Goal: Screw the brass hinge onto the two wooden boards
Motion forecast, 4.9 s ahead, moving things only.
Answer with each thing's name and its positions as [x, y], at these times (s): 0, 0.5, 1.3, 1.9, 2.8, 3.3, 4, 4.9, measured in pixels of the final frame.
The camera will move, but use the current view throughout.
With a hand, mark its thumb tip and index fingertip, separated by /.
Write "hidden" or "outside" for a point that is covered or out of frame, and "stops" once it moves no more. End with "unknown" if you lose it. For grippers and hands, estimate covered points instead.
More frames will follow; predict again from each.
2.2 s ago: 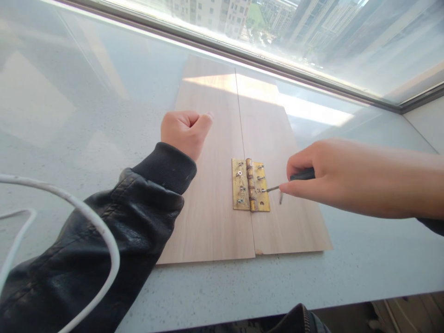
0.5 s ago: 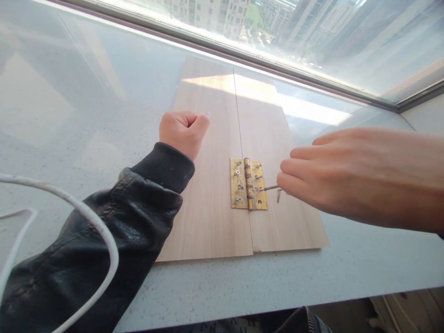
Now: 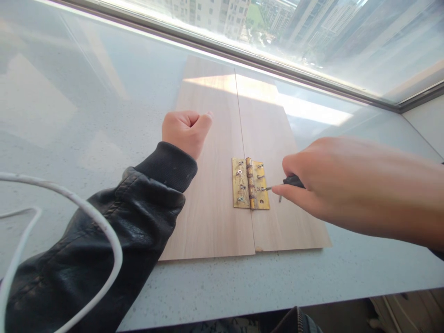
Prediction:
right hand: [276, 184]/[313, 194] [320, 181]/[323, 198] [311, 188]/[319, 195] [286, 190]/[315, 191] [280, 184]/[319, 187] [304, 185]/[320, 197] [311, 181]/[319, 190] [307, 189]/[318, 198]

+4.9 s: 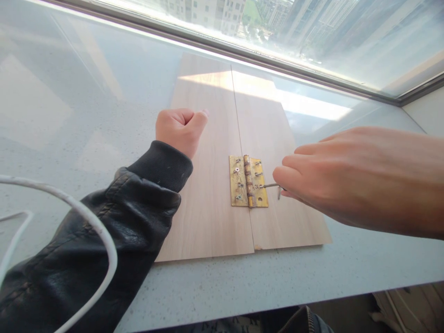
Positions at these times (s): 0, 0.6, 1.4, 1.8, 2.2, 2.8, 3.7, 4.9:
black-handled screwdriver: [284, 183] [288, 178] [288, 175] [289, 179] [283, 184] [278, 186] [275, 185] [284, 181]
right hand: [305, 186]/[316, 194] [298, 185]/[309, 180] [286, 184]/[316, 186] [316, 173]/[319, 188] [283, 187]/[317, 193] [304, 186]/[311, 199] [281, 193]/[292, 199] [285, 180]/[294, 192]

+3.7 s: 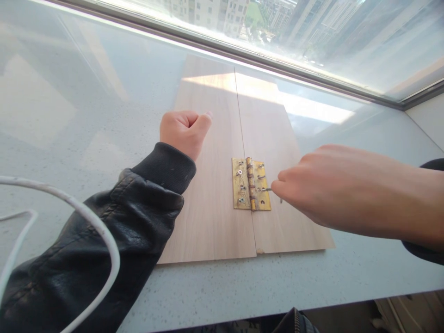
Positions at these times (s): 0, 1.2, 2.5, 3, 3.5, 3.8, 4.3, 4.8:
black-handled screwdriver: [279, 188] [288, 184] [281, 185] [286, 187] [292, 190] [280, 191] [282, 187] [278, 186]
right hand: [285, 196]/[296, 203] [289, 183]/[299, 195] [295, 185]/[294, 194] unknown

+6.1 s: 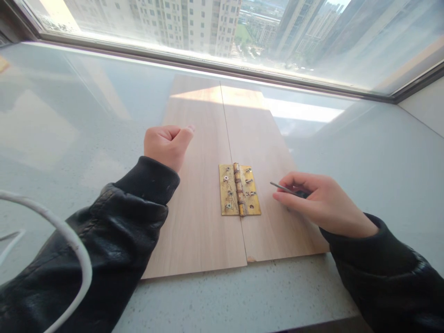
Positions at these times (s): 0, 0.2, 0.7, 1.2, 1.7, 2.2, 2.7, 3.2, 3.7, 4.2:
black-handled screwdriver: [293, 192] [313, 189] [308, 198] [282, 204] [277, 207] [272, 201] [274, 206] stops
silver screw: [269, 202] [269, 202] [293, 207] [256, 202] [254, 204] stops
left hand: [191, 130]/[177, 153] [191, 130]/[177, 154] [198, 133]/[178, 155] [202, 136]/[178, 156] stops
right hand: [277, 191]/[284, 197] [283, 190]/[293, 197] [292, 199]/[289, 204] [270, 204]/[268, 206] [266, 207]/[265, 207] [260, 202]/[258, 204] [257, 207]/[257, 206] stops

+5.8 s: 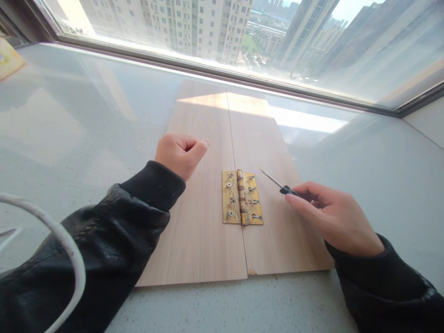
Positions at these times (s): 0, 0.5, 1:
black-handled screwdriver: [286, 191] [306, 192] hidden
right hand: [287, 196]/[291, 197] [321, 188]/[326, 159] unknown

